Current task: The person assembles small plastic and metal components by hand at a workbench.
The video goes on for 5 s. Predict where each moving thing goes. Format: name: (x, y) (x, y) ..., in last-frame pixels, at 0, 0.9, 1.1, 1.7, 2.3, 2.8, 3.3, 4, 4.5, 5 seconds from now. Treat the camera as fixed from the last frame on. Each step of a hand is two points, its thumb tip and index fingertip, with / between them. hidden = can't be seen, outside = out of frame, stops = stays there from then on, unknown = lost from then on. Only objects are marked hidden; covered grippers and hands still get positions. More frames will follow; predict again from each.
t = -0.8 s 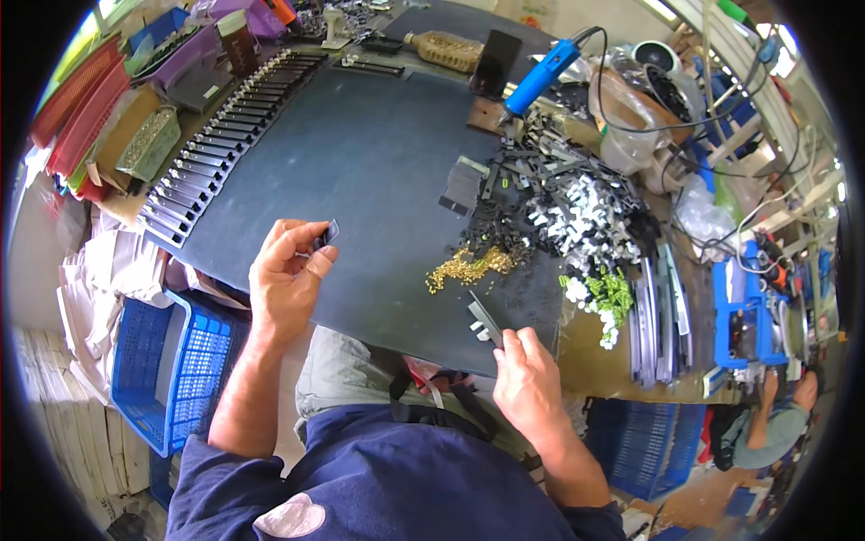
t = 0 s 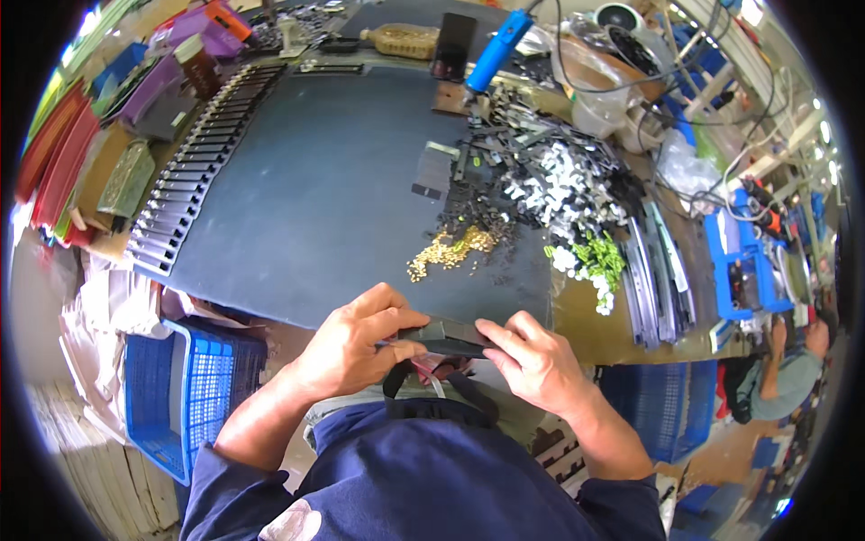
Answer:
dark rail with white fittings: (453, 344) (469, 345) (465, 340) (378, 192) (336, 119) (334, 85) (333, 74) stops
dark metal cover strip: (435, 331) (459, 342) (459, 339) hidden hidden hidden hidden hidden hidden hidden
small white plastic block: hidden hidden hidden hidden hidden hidden hidden hidden (513, 285) (483, 337)
left hand: (415, 348)/(421, 317) (439, 359)/(446, 338) (434, 359)/(444, 326) (451, 360)/(468, 331) (314, 128)/(325, 116) (303, 89)/(301, 78) (426, 138)/(427, 140) (562, 165)/(545, 159) (500, 293)/(509, 281) (477, 343)/(482, 328)
right hand: (493, 351)/(485, 321) (498, 358)/(473, 333) (494, 363)/(465, 341) (472, 343)/(459, 296) (513, 326)/(510, 315) (510, 339)/(511, 328) (498, 336)/(496, 323) (485, 329)/(488, 313) (588, 293)/(591, 286) (568, 255)/(568, 243)

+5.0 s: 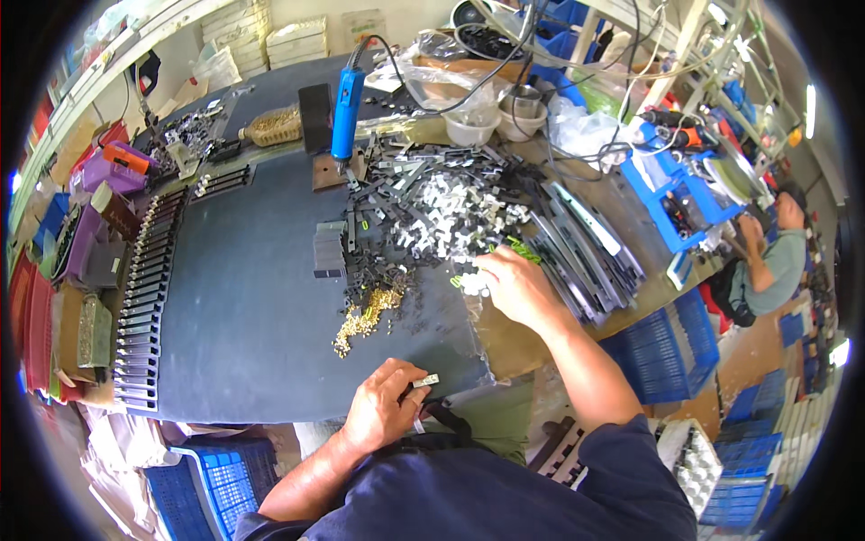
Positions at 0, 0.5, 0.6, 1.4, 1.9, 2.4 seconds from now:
right hand: (482, 274)/(480, 263) (475, 317)/(476, 314) (463, 356)/(464, 352) (443, 383)/(438, 377) (464, 319)/(465, 314) (460, 324)/(463, 322)

